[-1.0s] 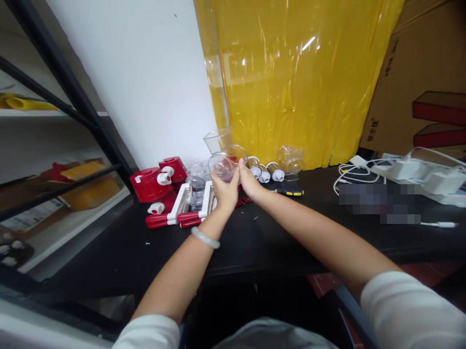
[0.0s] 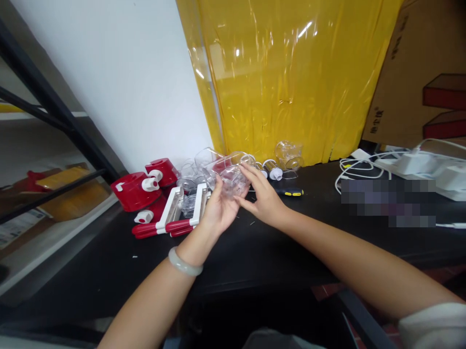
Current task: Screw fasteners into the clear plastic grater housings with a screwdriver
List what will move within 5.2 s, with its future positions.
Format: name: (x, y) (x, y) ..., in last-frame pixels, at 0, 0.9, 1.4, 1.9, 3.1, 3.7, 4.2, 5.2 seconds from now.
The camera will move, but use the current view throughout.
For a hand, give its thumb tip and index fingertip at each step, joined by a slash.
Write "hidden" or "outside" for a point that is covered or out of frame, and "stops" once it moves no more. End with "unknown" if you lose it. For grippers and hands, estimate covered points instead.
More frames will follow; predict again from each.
clear plastic grater housing: (224, 172) (215, 174) (215, 173) hidden (199, 167) (194, 162) (188, 162) (189, 162)
black and yellow screwdriver: (285, 193) (285, 193) (285, 193) (285, 193) (277, 185) (285, 168) (282, 167) (279, 170)
left hand: (221, 170)/(238, 170) (229, 181)/(232, 173) (237, 184)/(229, 175) unknown
right hand: (237, 196)/(237, 165) (236, 197)/(240, 164) (241, 195)/(242, 165) (254, 176)/(252, 160) (285, 184)/(290, 182) (300, 159)/(305, 164) (295, 161)/(301, 167) (291, 164)/(297, 168)

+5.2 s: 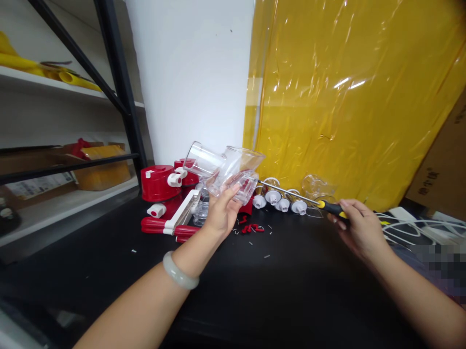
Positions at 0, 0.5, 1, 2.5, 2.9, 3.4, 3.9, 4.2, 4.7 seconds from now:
clear plastic grater housing: (227, 168) (226, 168) (225, 168) (228, 168) (228, 168) (226, 168) (225, 166) (228, 145) (289, 126)
black and yellow screwdriver: (315, 203) (313, 199) (312, 199) (313, 199) (314, 199) (312, 200) (297, 206) (288, 210) (284, 213)
left hand: (240, 185)/(219, 165) (239, 185)/(219, 165) (239, 186)/(226, 168) (240, 186)/(220, 166) (240, 186)/(219, 166) (239, 186)/(220, 167) (237, 184)/(219, 164) (239, 162)/(219, 153) (291, 145)/(269, 123)
right hand: (336, 201)/(338, 208) (344, 201)/(337, 199) (339, 203)/(338, 197) (353, 193)/(339, 200) (342, 201)/(342, 196) (337, 201)/(334, 202) unknown

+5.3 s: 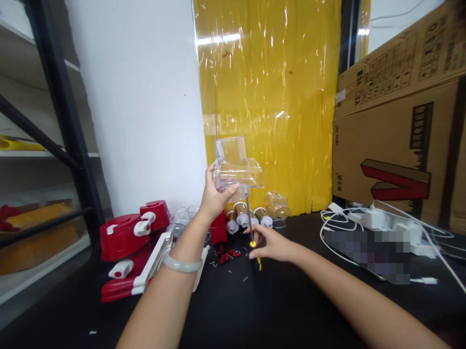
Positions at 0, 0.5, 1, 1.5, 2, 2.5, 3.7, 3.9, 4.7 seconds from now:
clear plastic grater housing: (237, 168) (237, 168) (237, 168) (236, 168) (237, 168) (236, 168) (220, 166) (193, 189) (225, 209)
black and yellow screwdriver: (252, 236) (253, 236) (255, 237) (255, 238) (257, 238) (257, 240) (268, 230) (290, 202) hidden
left hand: (238, 186)/(220, 163) (239, 186)/(221, 164) (240, 186)/(220, 164) (240, 186)/(221, 164) (239, 186)/(220, 164) (239, 186)/(220, 163) (225, 185)/(206, 169) (212, 206)/(198, 198) (239, 220)/(213, 218)
right hand: (248, 259)/(245, 235) (252, 260)/(245, 232) (253, 261)/(244, 234) (255, 266)/(247, 231) (258, 265)/(246, 233) (260, 267)/(246, 239) (274, 258)/(268, 252) (279, 218)/(283, 218) unknown

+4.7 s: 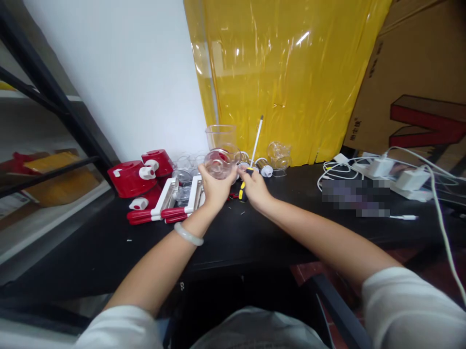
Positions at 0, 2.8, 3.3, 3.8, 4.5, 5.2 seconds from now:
clear plastic grater housing: (220, 156) (216, 114) (221, 115) (220, 113) (223, 112) (224, 106)
left hand: (234, 167)/(209, 165) (214, 120)/(217, 123) (221, 124)/(217, 126) (221, 125)/(217, 123) (225, 125)/(220, 124) (228, 123)/(219, 119)

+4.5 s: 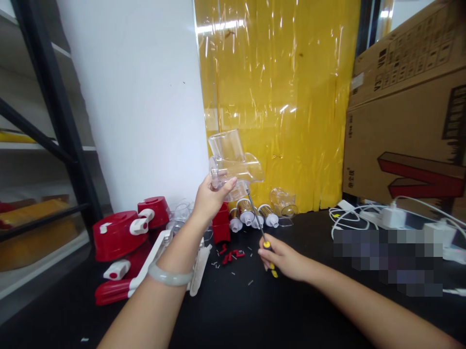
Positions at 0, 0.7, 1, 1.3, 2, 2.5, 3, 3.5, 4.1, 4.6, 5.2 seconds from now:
black and yellow screwdriver: (264, 237) (254, 240) (253, 240) (254, 241) (254, 241) (254, 242) (254, 242) stops
right hand: (255, 252)/(262, 254) (255, 280)/(247, 247) (258, 280)/(249, 242) (255, 277)/(247, 241) (256, 276)/(247, 241) (256, 284)/(249, 244) (258, 283)/(245, 243) (257, 284)/(246, 248) (258, 283)/(247, 248) (257, 284)/(246, 249) (256, 288)/(244, 249)

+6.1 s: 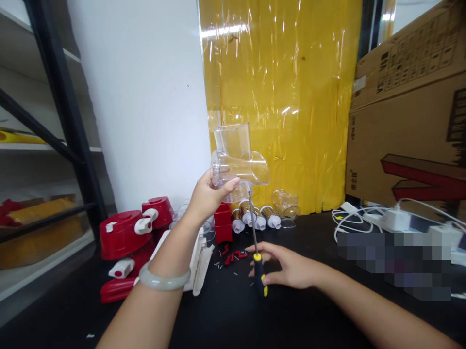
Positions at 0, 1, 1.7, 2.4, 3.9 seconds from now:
right hand: (260, 290)/(246, 254) (261, 299)/(248, 261) (258, 302)/(250, 264) (262, 295)/(247, 263) (263, 296)/(246, 257)

